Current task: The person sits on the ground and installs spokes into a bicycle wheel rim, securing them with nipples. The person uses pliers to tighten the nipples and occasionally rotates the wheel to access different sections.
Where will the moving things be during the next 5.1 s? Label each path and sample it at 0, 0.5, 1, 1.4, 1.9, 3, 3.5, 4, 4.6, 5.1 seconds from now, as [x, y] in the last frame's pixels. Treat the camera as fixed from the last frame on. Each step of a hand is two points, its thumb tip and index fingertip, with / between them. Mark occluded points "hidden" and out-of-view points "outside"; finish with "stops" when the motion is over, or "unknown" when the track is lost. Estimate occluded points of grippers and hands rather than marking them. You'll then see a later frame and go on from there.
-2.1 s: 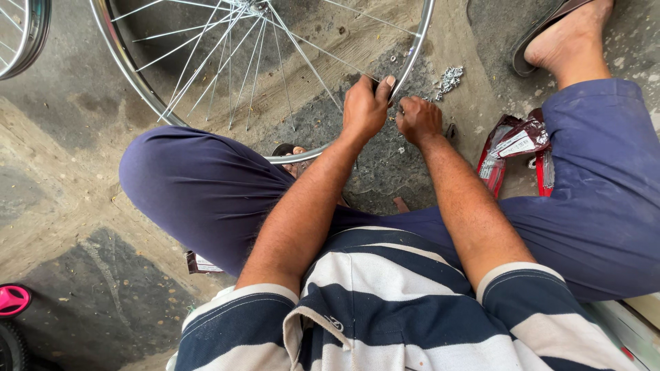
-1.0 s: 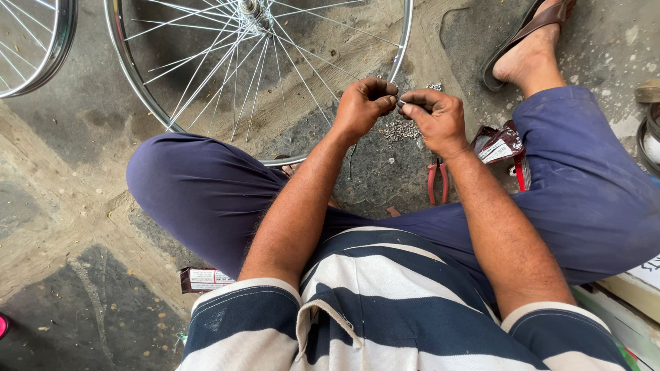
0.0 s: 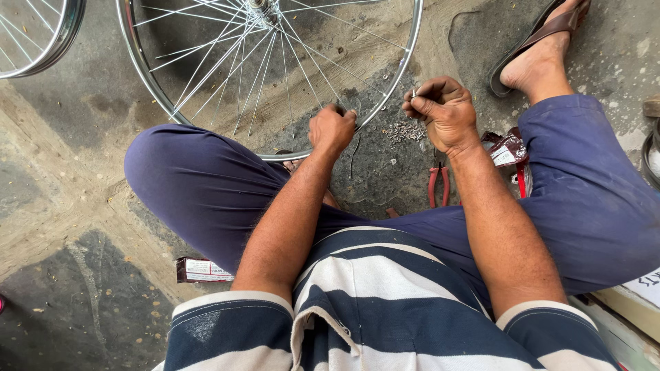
silver spoked bicycle wheel: [266, 19] [261, 59] [258, 64] [255, 72] [256, 77] [251, 43] [248, 14] [244, 6] [242, 5] outside
small metal spoke nipple: [414, 93] [379, 122] [375, 114] hidden hidden hidden hidden hidden hidden hidden
left hand: [354, 113]/[346, 117] [355, 100]/[349, 101] [361, 94]/[353, 95] [366, 99]/[354, 87] [365, 101]/[347, 91] [375, 97]/[356, 79] [370, 99]/[346, 87] [374, 97]/[353, 85] [327, 66]/[315, 62] [242, 79]/[245, 80]
right hand: [416, 97]/[422, 90] [380, 126]/[379, 117] [377, 114]/[385, 108] [371, 110]/[380, 106] [391, 129]/[390, 122] [442, 118]/[438, 110] [420, 116]/[427, 116] [426, 90]/[430, 83] [370, 134]/[362, 125] [331, 119]/[328, 116]

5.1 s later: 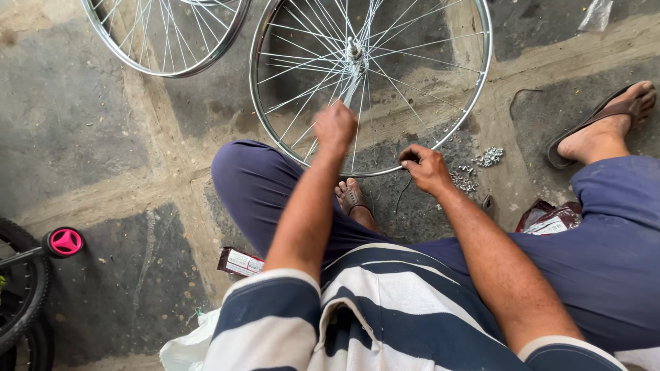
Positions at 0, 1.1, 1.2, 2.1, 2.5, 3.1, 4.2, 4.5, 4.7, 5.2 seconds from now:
silver spoked bicycle wheel: [359, 52] [360, 58] [361, 58] [353, 86] [357, 92] [354, 97] [351, 93] [355, 75] stops
left hand: [340, 112]/[341, 114] [390, 122]/[394, 128] [383, 128]/[376, 130] [423, 140]/[414, 142] [427, 139]/[420, 145] [426, 141]/[422, 149] [432, 147]/[420, 150] [435, 147]/[425, 146] [432, 148]/[417, 153] [435, 152]/[426, 155]
right hand: [404, 162]/[402, 158] [410, 167]/[408, 162] [411, 163]/[408, 158] [434, 163]/[443, 158] [434, 160]/[444, 157] [433, 158]/[443, 156] [441, 180]/[443, 183] [442, 182]/[445, 179] [466, 170]/[466, 164] [482, 182]/[478, 181]

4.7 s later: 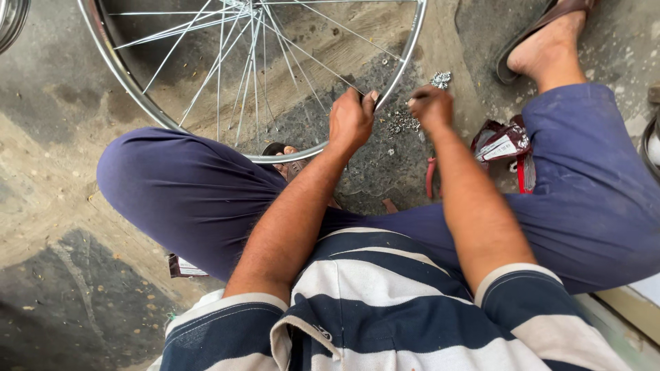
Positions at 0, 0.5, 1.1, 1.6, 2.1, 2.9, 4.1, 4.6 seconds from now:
silver spoked bicycle wheel: [252, 21] [256, 18] outside outside outside outside [259, 36] [258, 30]
small metal spoke nipple: hidden hidden hidden [402, 82] [397, 82] [377, 91] [381, 104] hidden
left hand: [372, 93]/[357, 102] [377, 98]/[367, 102] [379, 85]/[360, 95] [397, 83]/[398, 74] [393, 90]/[396, 77] [349, 91]/[338, 83] [370, 86]/[359, 81] [370, 84]/[360, 79]
right hand: [412, 104]/[411, 97] [429, 112]/[425, 111] [428, 75]/[428, 72] [407, 78]/[408, 75] [400, 89]/[401, 80] [381, 95]/[380, 87] [381, 101]/[392, 96] [382, 99]/[384, 93]

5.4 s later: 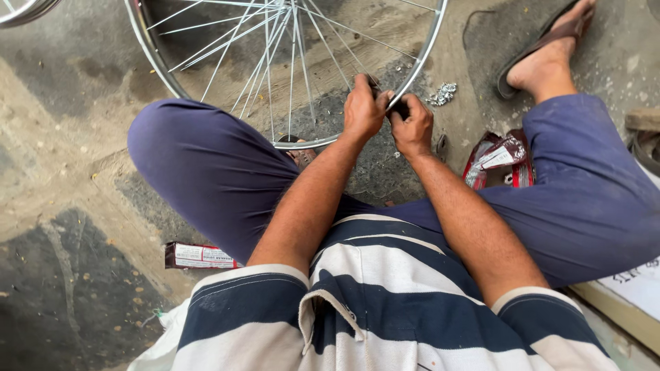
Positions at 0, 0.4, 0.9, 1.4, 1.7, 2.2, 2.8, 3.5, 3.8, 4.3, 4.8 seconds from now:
silver spoked bicycle wheel: [289, 21] [296, 7] outside outside outside [297, 6] outside outside outside outside outside
small metal spoke nipple: hidden hidden hidden hidden hidden hidden hidden [441, 96] [425, 108] [386, 106] [393, 100]
left hand: [386, 93]/[370, 83] [395, 95]/[379, 78] [397, 96]/[376, 84] [405, 92]/[388, 75] [402, 91]/[383, 73] [395, 96]/[374, 84] [388, 98]/[368, 87] [314, 48]/[294, 46] [308, 46]/[285, 41] [317, 63]/[313, 69] [347, 107]/[339, 115]
right hand: [392, 108]/[396, 103] [420, 102]/[420, 98] [438, 90]/[441, 86] [447, 87]/[448, 81] [447, 92]/[446, 85] [451, 100]/[449, 94] [429, 101]/[431, 106] [443, 82]/[445, 79] [428, 111]/[429, 104] [392, 105]/[391, 99] [397, 98]/[396, 92]

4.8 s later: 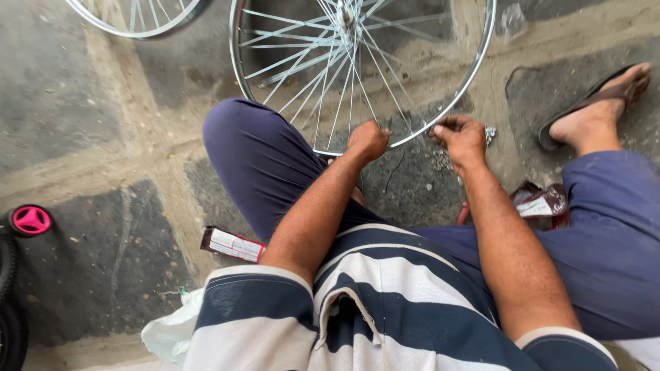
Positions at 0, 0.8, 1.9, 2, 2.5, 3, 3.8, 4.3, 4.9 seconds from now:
silver spoked bicycle wheel: [353, 26] [352, 63] [346, 51] [346, 49] [345, 43] stops
small metal spoke nipple: [432, 129] [424, 142] hidden hidden hidden hidden hidden hidden hidden
left hand: [387, 129]/[379, 136] [416, 120]/[411, 132] [421, 131]/[408, 136] [423, 132]/[415, 132] [424, 133]/[417, 119] [427, 128]/[413, 115] stops
right hand: [436, 127]/[436, 121] [425, 141]/[436, 138] [467, 134]/[471, 129] [477, 134]/[482, 131] [434, 142]/[437, 138] [429, 140]/[433, 136] [455, 160]/[455, 156] [465, 155]/[467, 152] [464, 154]/[463, 156]

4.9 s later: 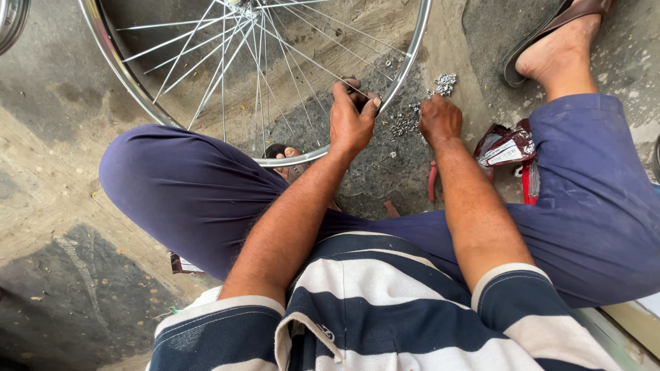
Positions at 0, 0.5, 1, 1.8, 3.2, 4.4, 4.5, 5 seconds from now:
silver spoked bicycle wheel: [252, 21] [249, 12] [258, 11] [259, 46] [255, 46] [234, 4] stops
small metal spoke nipple: hidden hidden [435, 78] [378, 118] hidden hidden hidden hidden
left hand: [378, 100]/[354, 86] [371, 97]/[348, 90] [341, 119]/[325, 110] [359, 98]/[347, 94] [357, 96]/[351, 89] [361, 108]/[351, 89] [361, 108]/[351, 88] [361, 103]/[348, 92]
right hand: [427, 111]/[426, 113] [430, 92]/[430, 94] [445, 78]/[446, 68] [376, 117]/[389, 111] [367, 117]/[373, 112] stops

